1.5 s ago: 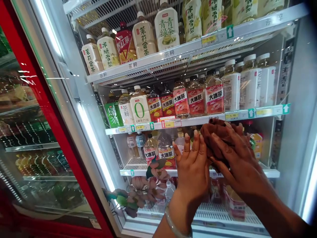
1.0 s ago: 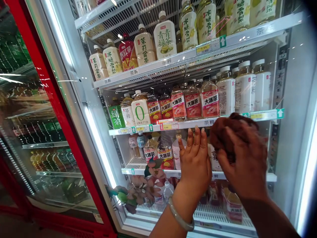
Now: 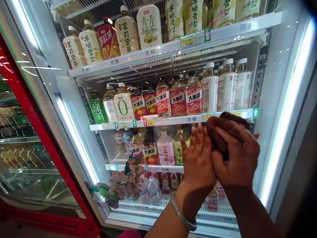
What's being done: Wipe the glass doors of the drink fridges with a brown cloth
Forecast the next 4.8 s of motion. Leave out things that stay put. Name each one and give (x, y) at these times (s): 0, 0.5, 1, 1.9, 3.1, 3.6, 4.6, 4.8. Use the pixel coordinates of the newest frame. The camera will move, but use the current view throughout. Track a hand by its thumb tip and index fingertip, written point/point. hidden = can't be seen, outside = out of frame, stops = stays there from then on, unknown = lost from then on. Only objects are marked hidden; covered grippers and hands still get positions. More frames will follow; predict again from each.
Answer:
brown cloth: (227, 132) (252, 132) (278, 135) outside (294, 194) (286, 188) (235, 178) (265, 180)
left hand: (207, 153)/(206, 130) (230, 155)/(234, 131) (256, 150)/(259, 123) (276, 155)/(303, 134) (254, 187)/(268, 169) (251, 192)/(261, 173) (221, 188)/(221, 169) (222, 186)/(222, 166)
right hand: (218, 147)/(223, 129) (239, 148)/(245, 130) (268, 149)/(270, 134) (302, 139)/outside (289, 195)/(306, 182) (278, 192)/(299, 182) (233, 191)/(235, 173) (260, 188)/(267, 172)

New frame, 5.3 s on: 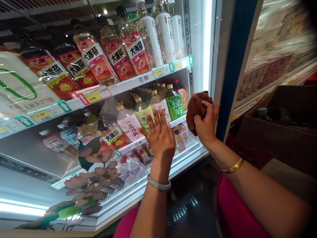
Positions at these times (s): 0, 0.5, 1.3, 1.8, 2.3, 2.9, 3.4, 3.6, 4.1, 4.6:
brown cloth: (199, 110) (188, 113) (167, 118) (145, 124) (156, 121) (145, 134) (139, 135) (134, 144) (124, 150) (115, 153)
left hand: (168, 127)/(160, 110) (152, 131)/(143, 114) (145, 141)/(138, 122) (140, 142)/(125, 127) (128, 148)/(115, 132) (124, 153)/(112, 138) (127, 152)/(114, 137) (121, 154)/(108, 138) (110, 159)/(93, 145) (101, 168)/(85, 151)
right hand: (196, 118)/(197, 105) (187, 121)/(186, 108) (168, 131)/(161, 121) (143, 131)/(139, 126) (153, 132)/(148, 126) (145, 144)/(138, 140) (140, 147)/(129, 140) (137, 153)/(128, 152) (129, 157)/(114, 154) (121, 162)/(107, 158)

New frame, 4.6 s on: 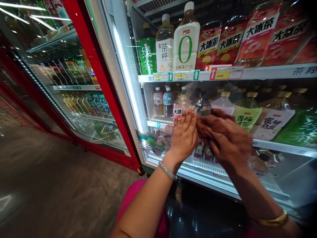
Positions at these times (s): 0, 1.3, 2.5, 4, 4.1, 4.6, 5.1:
brown cloth: (214, 127) (187, 117) (187, 119) (179, 95) (173, 96) (179, 95) (168, 102)
left hand: (194, 130)/(196, 111) (172, 123)/(170, 107) (172, 123)/(170, 106) (161, 121)/(159, 104) (160, 121)/(157, 104) (161, 119)/(157, 104) (153, 118)/(149, 103)
right hand: (209, 137)/(209, 126) (186, 120)/(182, 111) (184, 126)/(178, 120) (175, 114)/(171, 102) (168, 113)/(159, 102) (170, 115)/(169, 103) (158, 114)/(154, 107)

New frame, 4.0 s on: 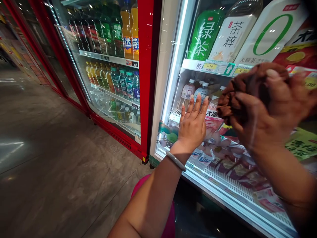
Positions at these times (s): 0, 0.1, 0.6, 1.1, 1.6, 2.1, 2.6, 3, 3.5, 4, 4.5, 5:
brown cloth: (253, 94) (247, 93) (250, 93) (229, 98) (215, 110) (242, 129) (281, 133) outside outside outside outside outside
left hand: (200, 119)/(207, 98) (200, 118)/(206, 97) (205, 117)/(205, 98) (196, 113)/(197, 93) (190, 115)/(190, 96) (211, 137)/(218, 118) (237, 140)/(252, 118) (265, 153)/(293, 132) (287, 162)/outside (303, 166)/outside (314, 172)/outside outside
right hand: (229, 115)/(233, 100) (221, 112)/(221, 96) (219, 114)/(227, 100) (204, 109)/(204, 100) (197, 120)/(194, 113) (222, 138)/(220, 130) (248, 143)/(256, 135) (287, 159)/(300, 154) outside outside outside outside

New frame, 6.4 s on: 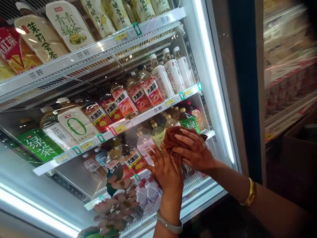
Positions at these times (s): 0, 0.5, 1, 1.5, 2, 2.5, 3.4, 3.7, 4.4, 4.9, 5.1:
brown cloth: (179, 140) (188, 139) (198, 126) (212, 110) (215, 103) (211, 100) (211, 102) (192, 102) (206, 99) (200, 102) (173, 118)
left hand: (169, 156)/(162, 145) (178, 155)/(174, 142) (187, 154)/(190, 138) (199, 134)/(202, 115) (191, 120)/(194, 98) (181, 110)/(179, 87) (180, 114)/(181, 91) (180, 116)/(180, 95) (177, 125)/(174, 103) (158, 131)/(150, 110) (158, 133)/(150, 113)
right hand: (180, 152)/(173, 150) (186, 151)/(180, 148) (198, 138)/(192, 133) (207, 120)/(207, 110) (211, 113)/(210, 101) (207, 109)/(205, 98) (206, 106)/(207, 102) (193, 112)/(188, 105) (199, 107)/(214, 83) (192, 113)/(193, 95) (173, 128)/(163, 118)

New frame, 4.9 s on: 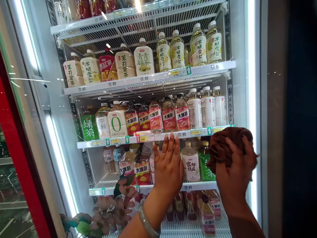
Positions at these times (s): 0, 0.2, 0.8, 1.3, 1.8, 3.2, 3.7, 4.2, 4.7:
brown cloth: (230, 149) (197, 153) (197, 142) (188, 138) (179, 136) (160, 159) (148, 174) (147, 186) (158, 189)
left hand: (177, 158)/(178, 138) (177, 160)/(177, 140) (205, 178)/(209, 153) (208, 151)/(209, 133) (195, 150)/(197, 140) (170, 170)/(163, 159) (161, 180)/(152, 171) (160, 195)/(156, 187) (172, 198)/(166, 187)
right hand: (218, 155)/(224, 140) (193, 162)/(187, 150) (205, 162)/(203, 139) (213, 156)/(216, 138) (197, 155)/(201, 139) (190, 165)/(185, 150) (185, 170)/(180, 155) (185, 187)/(179, 173) (189, 196)/(181, 181)

